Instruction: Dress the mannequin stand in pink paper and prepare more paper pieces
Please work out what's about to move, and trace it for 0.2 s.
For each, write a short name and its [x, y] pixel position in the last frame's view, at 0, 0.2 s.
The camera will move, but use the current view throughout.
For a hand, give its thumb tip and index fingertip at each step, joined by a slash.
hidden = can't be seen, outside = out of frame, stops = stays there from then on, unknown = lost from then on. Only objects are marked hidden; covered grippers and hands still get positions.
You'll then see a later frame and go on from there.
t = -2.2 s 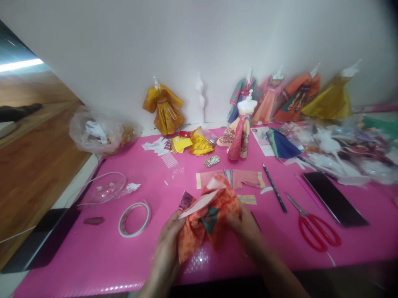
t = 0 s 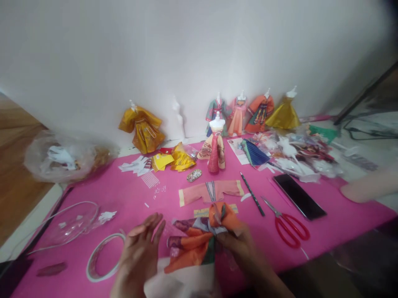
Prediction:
orange patterned dress bundle: [198, 247] [198, 261]
left hand: [172, 226]/[176, 218] [182, 241]/[181, 230]
right hand: [215, 233]/[213, 236] [202, 237]/[199, 243]

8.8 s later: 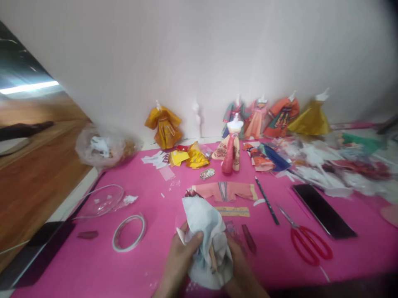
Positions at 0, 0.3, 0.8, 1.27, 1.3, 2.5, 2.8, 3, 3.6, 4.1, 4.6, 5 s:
cream, teal and maroon patterned skirt: [206, 240] [195, 245] [187, 246] [175, 251] [176, 251] [191, 247] [193, 243] [192, 241] [195, 237] stops
magenta paper strip: hidden hidden hidden hidden hidden hidden hidden hidden [204, 240] [196, 238] [198, 252] [197, 237]
small maroon and blue patterned pieces: hidden hidden hidden hidden hidden [211, 233] [211, 233] [213, 228] [209, 223] [208, 219] [209, 211] [209, 211]
pink and gray paper piece: hidden hidden hidden hidden hidden hidden hidden hidden [192, 227] [189, 222] [179, 218] [164, 214]
left hand: [203, 231]/[203, 222] [195, 245]/[195, 237] [175, 240]/[177, 237] [172, 248]/[174, 234] [173, 249]/[175, 234] [183, 258]/[192, 237] [192, 249]/[196, 243] [215, 241]/[216, 238] [189, 224]/[194, 217] [181, 218]/[186, 215] [180, 218]/[188, 210] [159, 219]/[164, 207]
right hand: [216, 227]/[200, 239] [213, 239]/[208, 230] [185, 264]/[178, 248] [201, 260]/[193, 241] [202, 258]/[193, 241] [236, 198]/[234, 193] [237, 193]/[235, 188] [236, 193]/[233, 190] [219, 224]/[215, 218] [212, 243]/[211, 247] [200, 265]/[203, 270] [205, 248]/[197, 242]

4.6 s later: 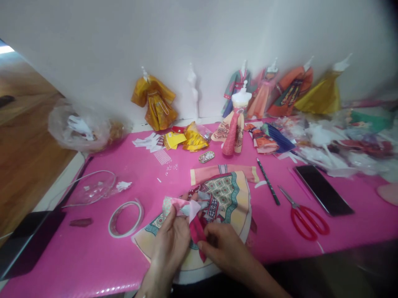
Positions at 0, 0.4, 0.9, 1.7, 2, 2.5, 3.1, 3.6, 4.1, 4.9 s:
magenta paper strip: [198, 235] [198, 221] hidden hidden hidden hidden hidden hidden hidden [201, 219]
pink and gray paper piece: [177, 204] [160, 201] [198, 213] [199, 211] [197, 209] [200, 211] [198, 207] [194, 205] [202, 206] [215, 215]
green paper strip: hidden [169, 204] [208, 220] [214, 216] [212, 215] [214, 215] [215, 216] [207, 212] [212, 215] [216, 227]
green paper strip: hidden hidden hidden hidden hidden hidden [229, 216] [240, 205] [230, 222] [234, 225]
left hand: [178, 204]/[186, 196] [155, 206]/[159, 194] [197, 214]/[202, 204] [214, 223]/[211, 215] [211, 223]/[210, 217] [214, 223]/[206, 206] [214, 218]/[209, 222] [200, 214]/[196, 217] [208, 216]/[205, 205] [234, 239]/[217, 217]
right hand: [201, 247]/[205, 252] [206, 232]/[197, 226] [218, 215]/[219, 220] [227, 208]/[228, 219] [226, 209]/[227, 219] [212, 227]/[209, 220] [235, 205]/[228, 213] [250, 201]/[243, 203] [237, 212]/[237, 211] [226, 236]/[227, 215]

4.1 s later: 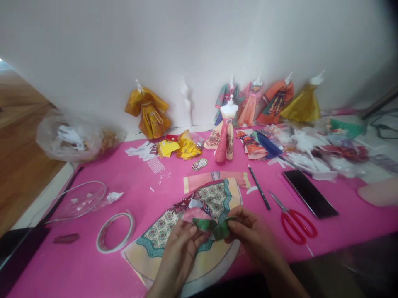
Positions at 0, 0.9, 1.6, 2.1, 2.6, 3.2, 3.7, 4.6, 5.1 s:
cream, teal and maroon patterned skirt: [188, 232] [188, 232] [188, 232] [188, 232] [188, 232] [188, 232] [188, 232] [199, 234] [203, 236]
pink and gray paper piece: [194, 215] [207, 223] [232, 219] [238, 216] [238, 220] [253, 231] [260, 235] [262, 231] [268, 231]
green paper strip: [204, 224] [211, 237] [251, 233] [253, 228] [254, 232] [270, 242] [273, 248] [279, 245] [289, 246]
green paper strip: [221, 230] [226, 233] [257, 232] [257, 230] [261, 234] [283, 238] [290, 243] [293, 238] [299, 240]
left hand: [200, 225]/[197, 214] [225, 247]/[210, 225] [236, 238]/[227, 215] [245, 233]/[230, 210] [251, 241]/[239, 216] [193, 201]/[187, 192] [200, 209]/[199, 213] [209, 203]/[209, 202] [219, 194]/[220, 196]
right hand: [227, 220]/[228, 218] [218, 244]/[220, 223] [244, 239]/[244, 224] [253, 236]/[249, 220] [250, 235]/[247, 221] [267, 233]/[268, 222] [275, 240]/[276, 229] [277, 236]/[278, 227] [284, 238]/[283, 227]

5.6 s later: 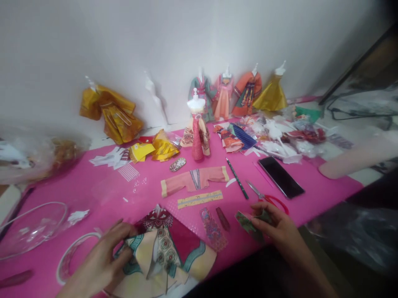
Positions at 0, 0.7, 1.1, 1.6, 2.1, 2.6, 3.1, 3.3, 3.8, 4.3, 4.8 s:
cream, teal and maroon patterned skirt: [170, 246] [159, 249] [161, 248] [156, 248] stops
pink and gray paper piece: [240, 217] [226, 202] stops
green paper strip: [249, 226] [238, 215] [241, 215] stops
green paper strip: [264, 217] [249, 209] [256, 212] [259, 213] [234, 235] [217, 249] [203, 238] [199, 231] [197, 228] stops
right hand: [250, 217]/[251, 208] [240, 209]/[239, 201] [251, 210]/[245, 199] [245, 211]/[246, 208] [229, 232]/[234, 228] [224, 249]/[226, 242] [208, 244]/[208, 241] [202, 241]/[204, 238] [197, 235]/[200, 238] [211, 241]/[208, 239] [252, 215]/[252, 217]

